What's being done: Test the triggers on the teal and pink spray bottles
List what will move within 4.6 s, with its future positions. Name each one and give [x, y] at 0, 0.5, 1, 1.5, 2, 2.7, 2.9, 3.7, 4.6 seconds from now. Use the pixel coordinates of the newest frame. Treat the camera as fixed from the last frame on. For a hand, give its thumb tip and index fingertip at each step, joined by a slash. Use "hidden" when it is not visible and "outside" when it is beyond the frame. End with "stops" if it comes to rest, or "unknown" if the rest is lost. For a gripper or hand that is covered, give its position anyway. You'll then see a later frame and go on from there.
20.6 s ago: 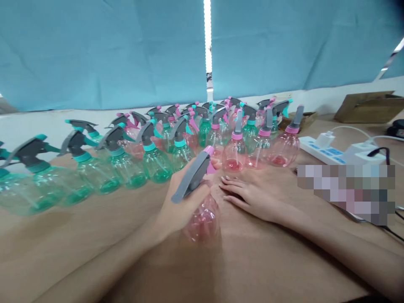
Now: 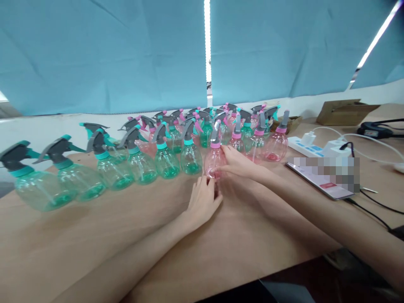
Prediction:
pink spray bottle with grey trigger: [215, 157] [214, 154] [212, 152] [211, 151] [213, 148] stops
pink spray bottle with grey trigger: [235, 146] [235, 146] [235, 146] [235, 146] [235, 146] [235, 146] [235, 146] [240, 158] [219, 194]
left hand: [217, 193]/[217, 186] [220, 193]/[220, 184] [220, 193]/[220, 185] [220, 193]/[220, 185] [220, 193]/[221, 186] [219, 192]/[220, 186] [219, 192]/[220, 185] [218, 185]/[219, 180] [228, 173]/[226, 165]
right hand: [215, 169]/[215, 149] [214, 164]/[214, 141] [215, 161]/[215, 140] [213, 161]/[213, 140] [221, 162]/[221, 141] [231, 145]/[243, 132] [228, 144]/[241, 134] [236, 160]/[243, 155] [203, 223]/[217, 194]

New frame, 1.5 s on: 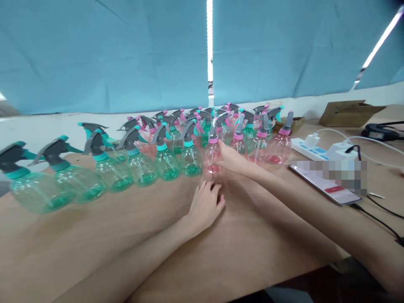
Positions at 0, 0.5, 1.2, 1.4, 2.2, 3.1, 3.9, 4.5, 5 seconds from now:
pink spray bottle with grey trigger: [237, 147] [237, 147] [237, 147] [237, 148] [243, 161] [222, 200] [222, 198] [223, 196] [224, 194]
left hand: [221, 196]/[222, 188] [221, 196]/[222, 189] [221, 196]/[222, 189] [221, 196]/[222, 188] [220, 189]/[220, 183] [232, 179]/[229, 169] [223, 181]/[230, 173] unknown
right hand: [214, 163]/[214, 141] [223, 164]/[223, 143] [233, 147]/[246, 133] [230, 146]/[244, 136] [238, 163]/[245, 157] [205, 231]/[219, 199] [230, 199]/[225, 185] [224, 196]/[217, 184] [228, 197]/[220, 184]

